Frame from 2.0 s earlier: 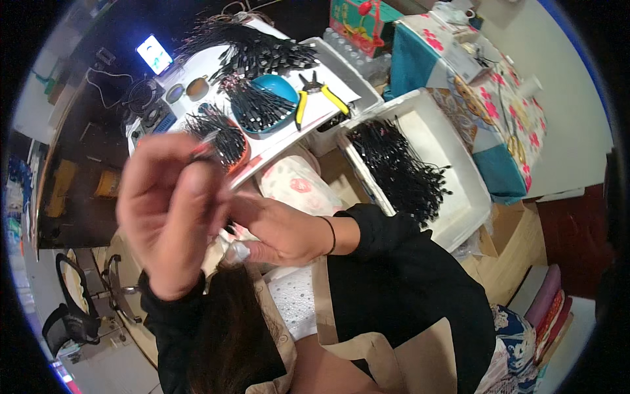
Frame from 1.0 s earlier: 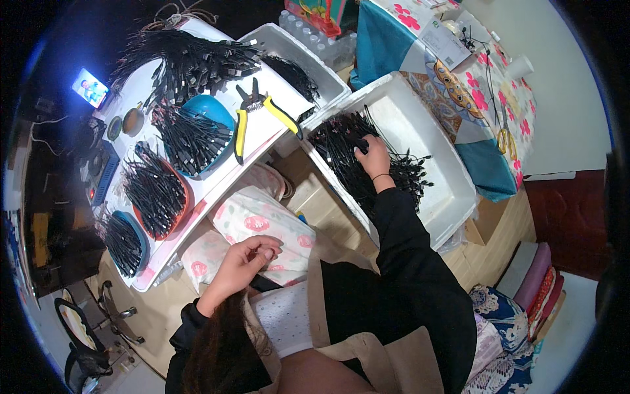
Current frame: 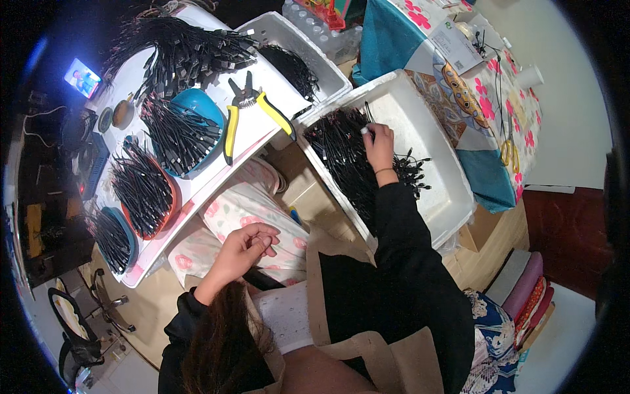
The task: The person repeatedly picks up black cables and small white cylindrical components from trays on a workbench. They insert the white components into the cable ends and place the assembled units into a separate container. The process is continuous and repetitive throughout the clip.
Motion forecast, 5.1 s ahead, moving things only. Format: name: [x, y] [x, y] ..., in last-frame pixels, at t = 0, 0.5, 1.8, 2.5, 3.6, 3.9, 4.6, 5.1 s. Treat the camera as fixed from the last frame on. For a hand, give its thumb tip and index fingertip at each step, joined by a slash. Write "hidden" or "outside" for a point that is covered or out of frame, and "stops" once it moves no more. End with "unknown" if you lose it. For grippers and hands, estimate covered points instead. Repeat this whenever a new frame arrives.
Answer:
short black cable with silver plug: hidden hidden [92, 222] [103, 254] [129, 293] [137, 289] [166, 327] [166, 325]
short black cable with round plug: hidden hidden [151, 146] [102, 161] [133, 288] [137, 290] [167, 327] [167, 324]
left hand: [270, 240]/[276, 235] [245, 248]/[251, 241] [91, 222]/[93, 222] [101, 254]/[99, 239] [127, 296]/[128, 287] [137, 292]/[136, 279] [138, 307]/[139, 303] [138, 299]/[137, 294]
right hand: [364, 134]/[368, 126] [373, 119]/[374, 109] [155, 149]/[163, 140] [105, 161]/[103, 153] [126, 288]/[123, 272] [126, 286]/[125, 275] [129, 292]/[121, 281] [148, 291]/[134, 291]

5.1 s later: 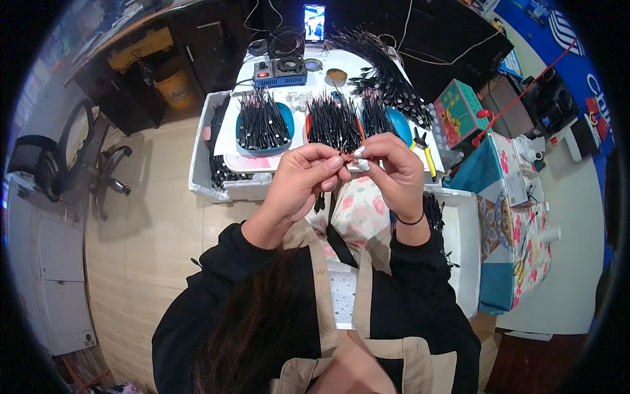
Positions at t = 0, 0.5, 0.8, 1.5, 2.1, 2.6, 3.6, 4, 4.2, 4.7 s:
short black cable with silver plug: [319, 199] [328, 200] [328, 203] [341, 166] [340, 159] [339, 180] [338, 164] [321, 147] [317, 139] [313, 131]
short black cable with round plug: [323, 199] [332, 200] [332, 203] [343, 165] [340, 158] [341, 180] [339, 164] [322, 147] [319, 139] [314, 130]
short black cable with flat plug: hidden hidden hidden [386, 125] [389, 119] [347, 180] [340, 167] [323, 153] [320, 145] [315, 133]
left hand: [336, 160]/[343, 157] [341, 166]/[348, 160] [341, 167]/[346, 161] [340, 171]/[346, 170] [338, 163]/[345, 165] [346, 154]/[354, 150] [332, 167]/[339, 169] [312, 148]/[322, 152] [309, 139]/[317, 144] [308, 136]/[317, 135]
right hand: [362, 162]/[362, 150] [364, 162]/[357, 150] [362, 163]/[357, 151] [385, 121]/[384, 120] [391, 116]/[395, 119] [356, 167]/[353, 161] [349, 74]/[340, 62] [337, 49]/[328, 42] [333, 42]/[324, 36] [341, 96]/[333, 94]

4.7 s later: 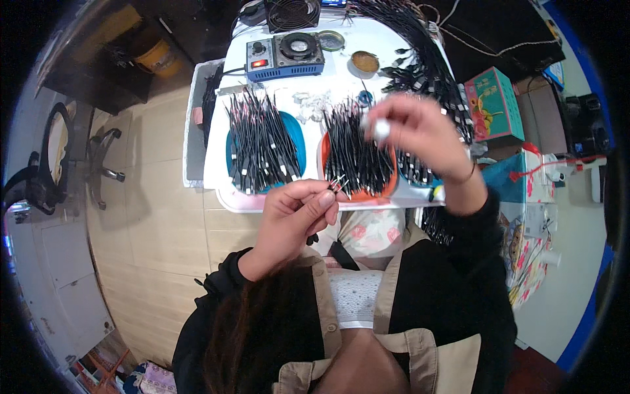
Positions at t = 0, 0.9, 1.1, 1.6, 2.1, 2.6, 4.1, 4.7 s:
short black cable with silver plug: [335, 187] [367, 264] [369, 275] [353, 244] [343, 219] [343, 246] [374, 265] [382, 272]
short black cable with round plug: [337, 187] [368, 264] [370, 275] [354, 244] [344, 219] [344, 246] [375, 265] [384, 272]
short black cable with flat plug: [338, 189] [369, 265] [370, 274] [354, 244] [345, 220] [342, 247] [374, 265] [383, 272]
long black USB cable: hidden hidden hidden hidden [446, 53] [518, 25] [366, 284] [379, 276]
left hand: [328, 196]/[340, 195] [360, 271]/[373, 270] [364, 279]/[375, 282] [350, 251]/[357, 247] [339, 226]/[347, 225] [349, 227]/[359, 228] [373, 272]/[386, 255] [377, 278]/[388, 279]
right hand: [380, 132]/[367, 124] [384, 270]/[375, 246] [381, 269]/[374, 254] [434, 58]/[434, 59] [447, 56]/[451, 56] [513, 40]/[509, 42] [404, 269]/[405, 258] [400, 269]/[391, 255]

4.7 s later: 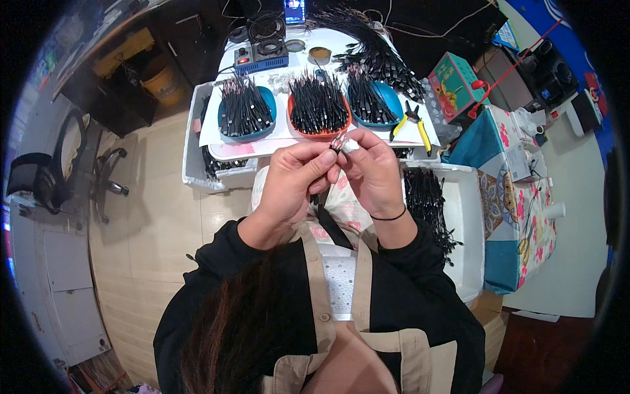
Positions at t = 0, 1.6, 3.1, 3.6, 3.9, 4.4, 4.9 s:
short black cable with silver plug: [335, 150] [339, 165] [339, 186] [335, 178] [281, 183] [339, 189] [323, 187]
long black USB cable: [333, 156] [339, 166] [339, 186] [335, 178] [341, 181] [339, 189] [323, 187]
left hand: [330, 154]/[342, 157] [334, 169]/[342, 169] [331, 193]/[336, 186] [331, 188]/[332, 179] [329, 200]/[338, 179] [336, 193]/[341, 192] [317, 193]/[325, 191]
right hand: [350, 145]/[339, 136] [345, 154]/[343, 137] [352, 187]/[353, 177] [355, 184]/[354, 171] [353, 186]/[346, 184] [356, 189]/[354, 178] [350, 193]/[344, 176]

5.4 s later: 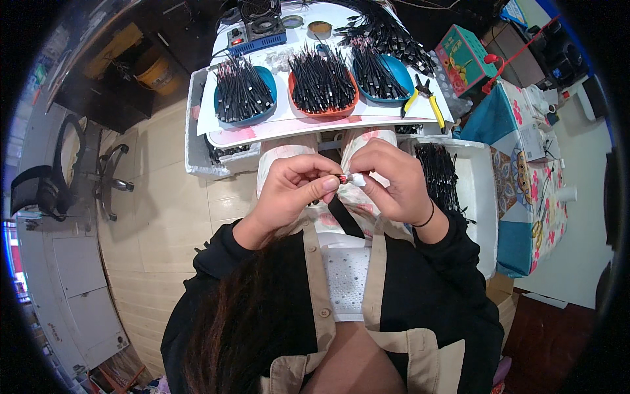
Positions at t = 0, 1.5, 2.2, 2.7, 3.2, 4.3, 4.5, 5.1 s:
short black cable with silver plug: [341, 179] [348, 187] [347, 190] [351, 158] [332, 14] [307, 22] [303, 24] [253, 33]
long black USB cable: [341, 179] [348, 187] [347, 190] [351, 158] [295, 91] [263, 94] [264, 100] [255, 113]
left hand: [332, 183]/[339, 176] [337, 189]/[342, 180] [337, 189]/[347, 185] [346, 157]/[355, 153] [332, 18]/[329, 14] [315, 33]/[317, 32] [302, 25]/[303, 22] [250, 32]/[250, 29]
right hand: [363, 175]/[359, 165] [359, 190]/[355, 185] [357, 191]/[357, 179] [362, 159]/[360, 148] [338, 171]/[334, 168] [329, 178]/[323, 176] stops

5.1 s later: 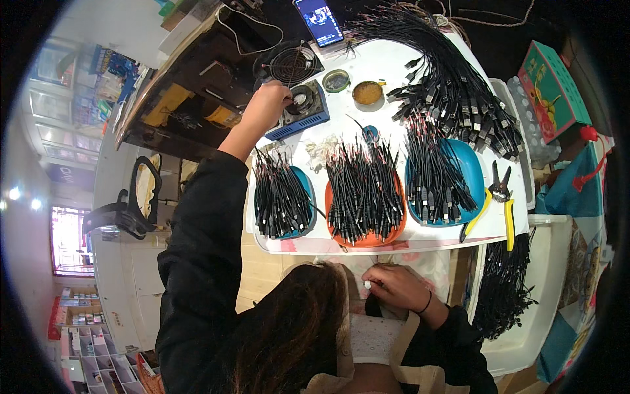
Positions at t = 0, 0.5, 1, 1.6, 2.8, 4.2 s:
short black cable with silver plug: [292, 101] [275, 104] [228, 113] hidden hidden hidden
long black USB cable: [307, 201] [307, 201] [245, 241] hidden hidden hidden
left hand: [288, 101]/[288, 97] [287, 100]/[287, 99] [218, 126]/[223, 114] outside/[518, 326] [302, 177]/[291, 178] [283, 176]/[279, 175]
right hand: [370, 287]/[369, 279] [370, 287]/[368, 279] [370, 302]/[365, 290] [541, 381]/[561, 353] [432, 255]/[437, 249] [358, 176]/[352, 165]

